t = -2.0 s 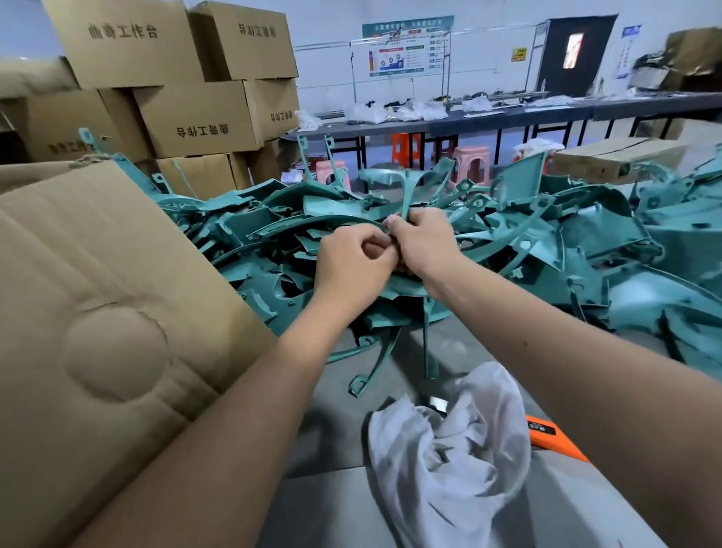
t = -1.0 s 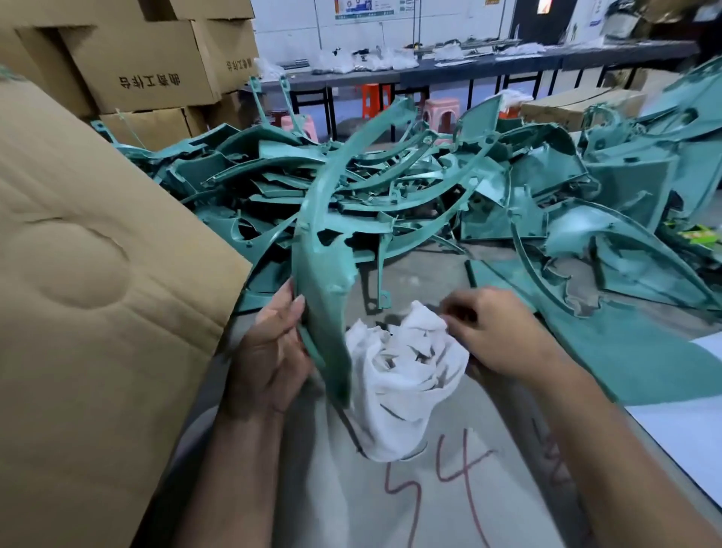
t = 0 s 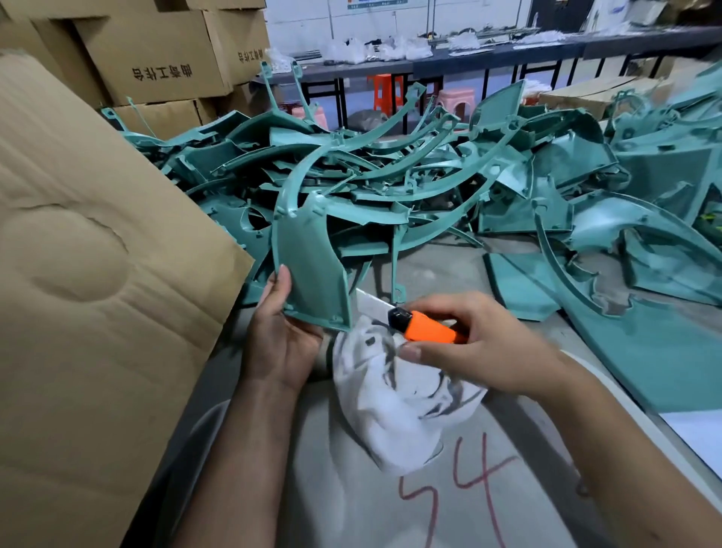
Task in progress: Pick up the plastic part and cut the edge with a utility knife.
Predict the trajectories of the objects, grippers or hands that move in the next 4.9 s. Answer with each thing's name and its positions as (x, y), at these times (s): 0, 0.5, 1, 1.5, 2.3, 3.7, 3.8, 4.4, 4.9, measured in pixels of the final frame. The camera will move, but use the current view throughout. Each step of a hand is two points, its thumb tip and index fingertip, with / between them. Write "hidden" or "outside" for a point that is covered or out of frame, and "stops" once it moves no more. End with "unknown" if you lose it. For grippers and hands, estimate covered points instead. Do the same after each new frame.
teal curved plastic part: (309, 258) (320, 260) (359, 271) (372, 276) (373, 273) (359, 285) (363, 283) (350, 278) (328, 264)
orange utility knife: (434, 331) (471, 291) (447, 288) (456, 282) (454, 285) (456, 300) (453, 298) (416, 355) (403, 354)
white cloth rag: (400, 395) (414, 438) stops
left hand: (291, 270)/(304, 257) (299, 265)/(308, 260) (331, 271)/(335, 266) (339, 273)/(344, 266) (341, 274)/(345, 270) (326, 273)/(330, 263) (328, 274)/(332, 265) (315, 271)/(320, 263) (297, 267)/(303, 258)
right hand: (402, 350)/(402, 331) (430, 295)/(453, 313) (424, 279)/(439, 305) (431, 272)/(448, 298) (429, 275)/(452, 293) (408, 302)/(455, 324) (413, 294)/(455, 316) (385, 358)/(415, 370) (383, 355)/(409, 363)

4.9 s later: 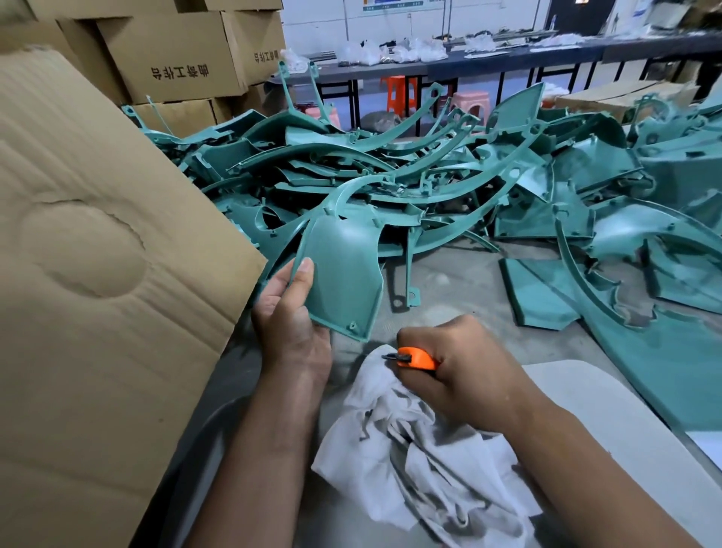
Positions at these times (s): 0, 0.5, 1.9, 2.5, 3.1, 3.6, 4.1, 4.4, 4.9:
teal curved plastic part: (342, 266) (355, 266) (364, 235) (372, 218) (368, 219) (374, 220) (384, 241) (379, 242) (377, 233)
orange utility knife: (417, 359) (441, 332) (478, 316) (443, 331) (444, 321) (469, 301) (545, 273) (512, 281) (466, 310)
left hand: (311, 267)/(317, 259) (322, 266)/(326, 262) (340, 266)/(332, 244) (358, 252)/(346, 232) (357, 254)/(342, 227) (355, 257)/(344, 223) (361, 273)/(353, 243) (364, 273)/(356, 242) (361, 264)/(349, 234)
right hand: (397, 360)/(424, 369) (419, 328)/(445, 348) (439, 296)/(455, 320) (413, 325)/(434, 341) (419, 315)/(428, 316) (448, 290)/(456, 298) (518, 249)/(521, 280) (490, 262)/(492, 282) (438, 299)/(447, 308)

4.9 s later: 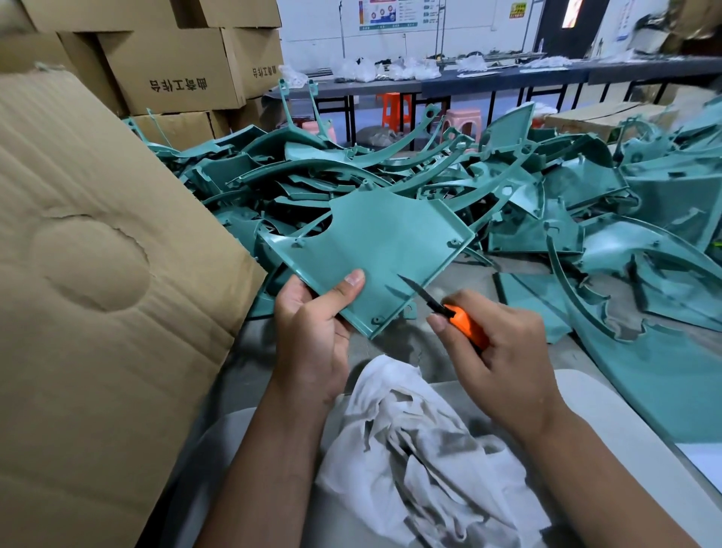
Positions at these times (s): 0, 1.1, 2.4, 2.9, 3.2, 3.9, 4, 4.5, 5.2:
teal curved plastic part: (376, 249) (362, 237) (393, 249) (384, 239) (382, 237) (415, 240) (438, 251) (407, 236) (419, 239)
orange utility knife: (463, 324) (450, 341) (499, 284) (460, 305) (454, 313) (513, 305) (534, 303) (479, 320) (528, 286)
left hand: (360, 279)/(348, 249) (351, 271)/(336, 241) (380, 278)/(365, 253) (366, 268)/(353, 248) (363, 268)/(347, 244) (409, 277)/(388, 248) (432, 294)/(416, 259) (414, 285)/(385, 258) (395, 230)/(406, 223)
right hand: (435, 313)/(443, 322) (418, 333)/(432, 350) (487, 278)/(477, 288) (445, 304)/(441, 304) (440, 313)/(437, 308) (498, 275)/(487, 300) (522, 255)/(515, 294) (438, 300)/(456, 342) (515, 268)/(506, 277)

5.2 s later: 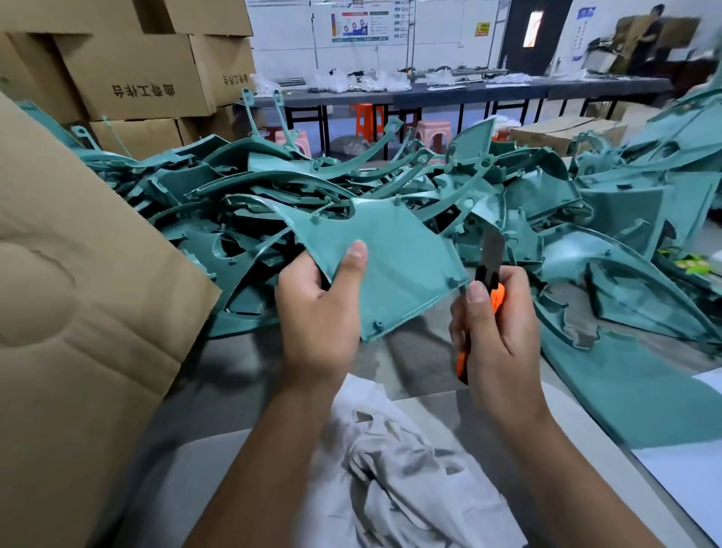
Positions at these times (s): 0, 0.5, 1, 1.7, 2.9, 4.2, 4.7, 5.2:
teal curved plastic part: (378, 254) (357, 249) (364, 240) (367, 248) (368, 265) (366, 243) (349, 240) (358, 241)
orange utility knife: (485, 299) (406, 325) (494, 293) (480, 293) (463, 318) (469, 295) (431, 327) (432, 329)
left hand: (353, 245)/(365, 238) (318, 248)/(301, 263) (314, 250)/(316, 249) (316, 246)/(311, 243) (331, 269)/(334, 246) (322, 256)/(321, 231) (303, 256)/(300, 250) (311, 252)/(304, 255)
right hand: (472, 282)/(464, 291) (393, 321)/(393, 333) (480, 279)/(472, 310) (465, 282)/(460, 311) (439, 284)/(428, 316) (458, 281)/(455, 318) (409, 317)/(421, 356) (406, 319)/(424, 353)

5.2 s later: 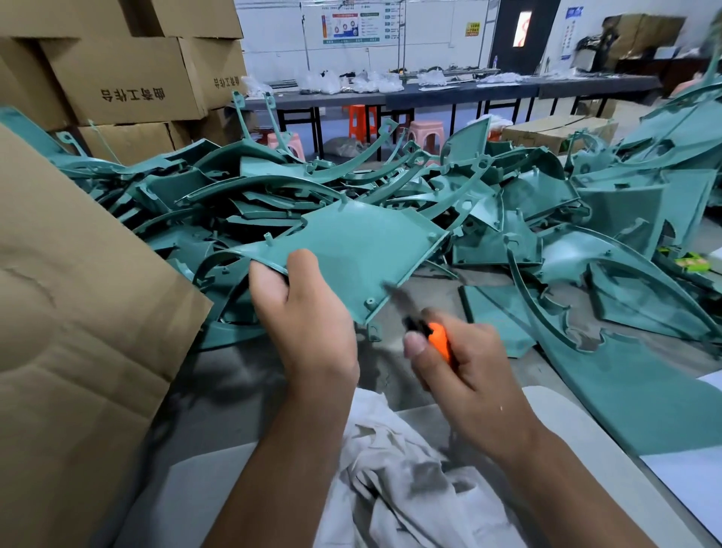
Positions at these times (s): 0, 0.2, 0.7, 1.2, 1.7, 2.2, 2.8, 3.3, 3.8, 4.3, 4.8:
teal curved plastic part: (355, 249) (356, 245) (386, 265) (372, 261) (368, 260) (369, 265) (366, 265) (365, 266) (370, 267) (373, 267) (364, 265)
orange utility knife: (434, 339) (437, 340) (488, 303) (468, 307) (444, 325) (465, 312) (448, 323) (439, 336) (456, 343) (455, 354) (447, 355)
left hand: (306, 262)/(299, 265) (305, 258)/(299, 257) (329, 267)/(326, 279) (316, 270)/(313, 283) (309, 270)/(308, 284) (314, 269)/(311, 282) (316, 271)/(312, 285) (311, 270)/(306, 285) (324, 270)/(323, 279) (323, 269)/(323, 279) (314, 270)/(311, 285)
right hand: (407, 330)/(426, 365) (410, 327)/(427, 365) (477, 281)/(469, 318) (452, 293)/(451, 333) (420, 312)/(438, 353) (441, 300)/(452, 345) (424, 313)/(438, 354) (411, 329)/(435, 373) (455, 285)/(443, 331) (446, 294)/(437, 343) (436, 300)/(434, 349)

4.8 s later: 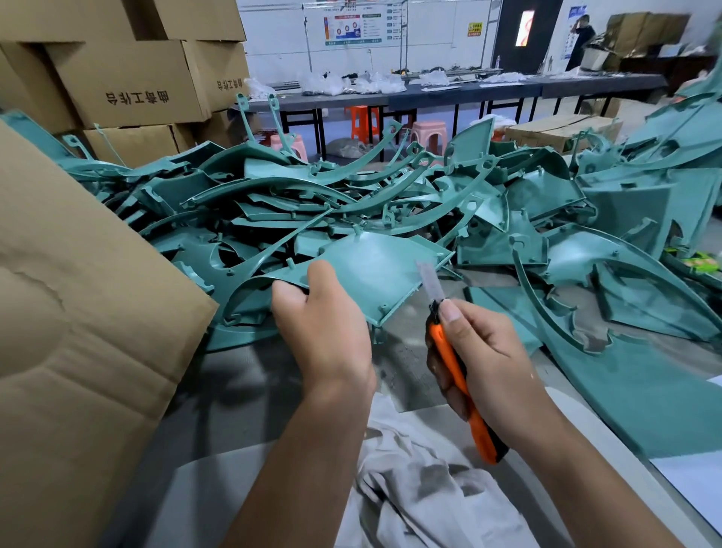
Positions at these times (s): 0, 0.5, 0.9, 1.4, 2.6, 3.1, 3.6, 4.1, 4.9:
teal curved plastic part: (370, 267) (370, 265) (370, 267) (377, 269) (375, 271) (398, 254) (409, 258) (396, 289) (406, 256)
orange utility knife: (453, 357) (434, 365) (440, 350) (476, 327) (480, 304) (481, 337) (498, 335) (498, 330) (464, 307)
left hand: (320, 272)/(316, 287) (320, 274)/(317, 287) (322, 273)/(317, 289) (326, 273)/(321, 290) (320, 272)/(317, 289) (368, 268)/(342, 219) (382, 263)/(373, 217) (377, 243)/(373, 247) (378, 276)/(395, 245)
right hand: (443, 302)/(441, 351) (422, 321)/(431, 368) (436, 309)/(448, 356) (456, 305)/(463, 348) (463, 289)/(463, 323) (446, 295)/(454, 317) (464, 295)/(476, 277) (457, 295)/(456, 274) (446, 302)/(438, 322)

